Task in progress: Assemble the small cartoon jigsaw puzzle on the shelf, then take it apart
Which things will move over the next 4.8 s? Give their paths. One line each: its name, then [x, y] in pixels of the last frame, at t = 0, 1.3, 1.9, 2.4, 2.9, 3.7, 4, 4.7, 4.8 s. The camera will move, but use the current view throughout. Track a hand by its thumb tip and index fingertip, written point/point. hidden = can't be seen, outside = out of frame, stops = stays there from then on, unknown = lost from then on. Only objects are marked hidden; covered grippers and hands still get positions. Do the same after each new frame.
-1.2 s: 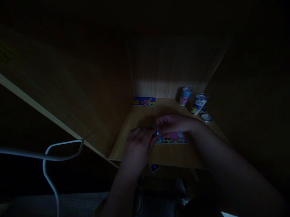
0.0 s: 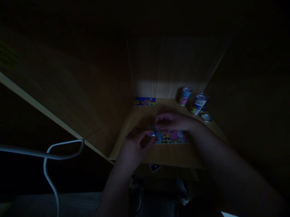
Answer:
small light blue jigsaw piece: hidden [168, 118] [168, 118] [166, 117] [161, 116] [161, 117] [160, 120] stops
left hand: [151, 138]/[153, 135] [152, 144]/[156, 145] [152, 144]/[156, 143] [153, 143]/[154, 146] stops
right hand: [155, 130]/[157, 129] [165, 106]/[171, 112] [166, 109]/[169, 114] [168, 119]/[168, 118] [161, 117]/[159, 114] [162, 118]/[158, 116] [161, 120]/[160, 119] stops

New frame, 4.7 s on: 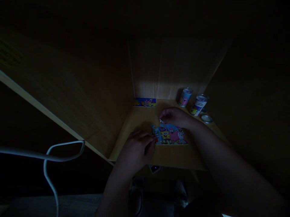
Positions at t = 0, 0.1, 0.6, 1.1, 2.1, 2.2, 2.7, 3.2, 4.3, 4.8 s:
small light blue jigsaw piece: [161, 121] [160, 122] [158, 124] [157, 125] [156, 123] [157, 123] [158, 123] [166, 116] hidden hidden
right hand: [162, 121]/[160, 120] [161, 121]/[160, 120] [158, 123]/[156, 124] [158, 125]/[156, 124] [158, 125]/[157, 124] [158, 124]/[157, 123] [159, 123]/[157, 121] [171, 113]/[170, 113] [160, 122]/[160, 122] [159, 123]/[156, 124]

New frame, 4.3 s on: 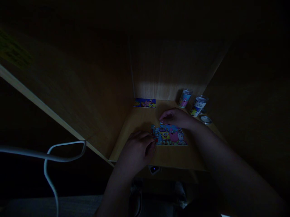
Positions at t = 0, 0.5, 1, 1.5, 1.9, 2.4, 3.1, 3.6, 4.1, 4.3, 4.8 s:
small light blue jigsaw piece: [161, 123] [159, 125] [157, 125] [156, 125] [156, 126] [155, 126] hidden hidden hidden hidden hidden
right hand: [160, 123]/[160, 122] [159, 123]/[156, 125] [159, 124]/[156, 125] [156, 123]/[155, 123] [156, 126]/[156, 125] [157, 126]/[155, 127] [162, 117]/[160, 118] [155, 127]/[154, 126] [156, 126]/[155, 126] [156, 127]/[155, 126] [157, 124]/[156, 124]

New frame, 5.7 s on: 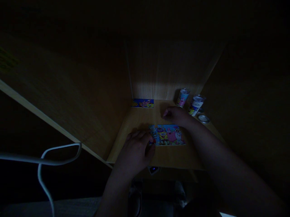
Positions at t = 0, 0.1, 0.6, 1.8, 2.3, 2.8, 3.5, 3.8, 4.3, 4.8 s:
light blue cartoon jigsaw puzzle: [167, 135] [167, 135] [167, 135] [167, 135] [167, 135] [167, 136] [150, 129] [146, 130] [144, 133] [135, 125]
dark blue cartoon jigsaw puzzle: [143, 103] [143, 103] [143, 103] [143, 103] [143, 103] [143, 103] [143, 103] [143, 103] [146, 104] [168, 114]
small light blue jigsaw piece: hidden [160, 118] [158, 122] [155, 126] [155, 126] hidden hidden hidden hidden hidden
left hand: [152, 146]/[153, 144] [152, 146]/[153, 144] [152, 146]/[153, 145] [152, 146]/[153, 144] [152, 146]/[153, 145] [151, 145]/[154, 141] [147, 137]/[147, 131] [147, 137]/[147, 137] [146, 137]/[146, 134] [145, 134]/[140, 124]
right hand: [164, 118]/[164, 118] [160, 120]/[159, 118] [157, 124]/[157, 122] [155, 128]/[155, 127] [155, 128]/[155, 127] [157, 113]/[165, 119] [160, 109]/[160, 113] [152, 116]/[150, 109] [153, 113]/[153, 108] [165, 127]/[168, 121]

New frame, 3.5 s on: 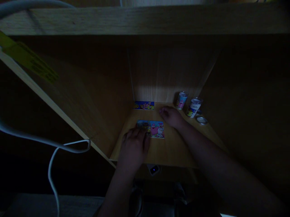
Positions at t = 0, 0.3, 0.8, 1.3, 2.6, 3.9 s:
light blue cartoon jigsaw puzzle: [150, 129] [146, 130] [145, 131] [137, 124] [141, 108] [142, 105]
dark blue cartoon jigsaw puzzle: [144, 105] [144, 105] [147, 106] [167, 115] [169, 132] [165, 132]
left hand: [147, 137]/[147, 132] [148, 136]/[147, 137] [147, 137]/[147, 134] [146, 134]/[141, 125] [152, 114]/[146, 108] [160, 133]/[151, 123]
right hand: [160, 111]/[160, 115] [152, 117]/[151, 111] [154, 114]/[154, 110] [164, 128]/[168, 122] [179, 143]/[179, 140] [177, 139]/[179, 128]

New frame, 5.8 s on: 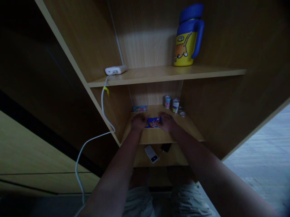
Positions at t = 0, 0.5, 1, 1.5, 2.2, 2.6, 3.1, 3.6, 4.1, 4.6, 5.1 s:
left hand: [148, 117]/[143, 118] [151, 119]/[145, 119] [151, 119]/[145, 119] [150, 120]/[145, 120] [148, 120]/[146, 120] [150, 120]/[149, 118] [153, 120]/[153, 121] [152, 120]/[153, 121] [151, 119]/[152, 120] [152, 120]/[153, 120] [154, 122]/[153, 125]
right hand: [154, 122]/[159, 116] [155, 123]/[157, 118] [156, 121]/[156, 120] [158, 121]/[157, 120] [162, 118]/[160, 119] [159, 119]/[157, 118] [157, 120]/[156, 118] [157, 120]/[155, 121] [163, 118]/[163, 118] [155, 119]/[155, 120] [163, 118]/[162, 119]

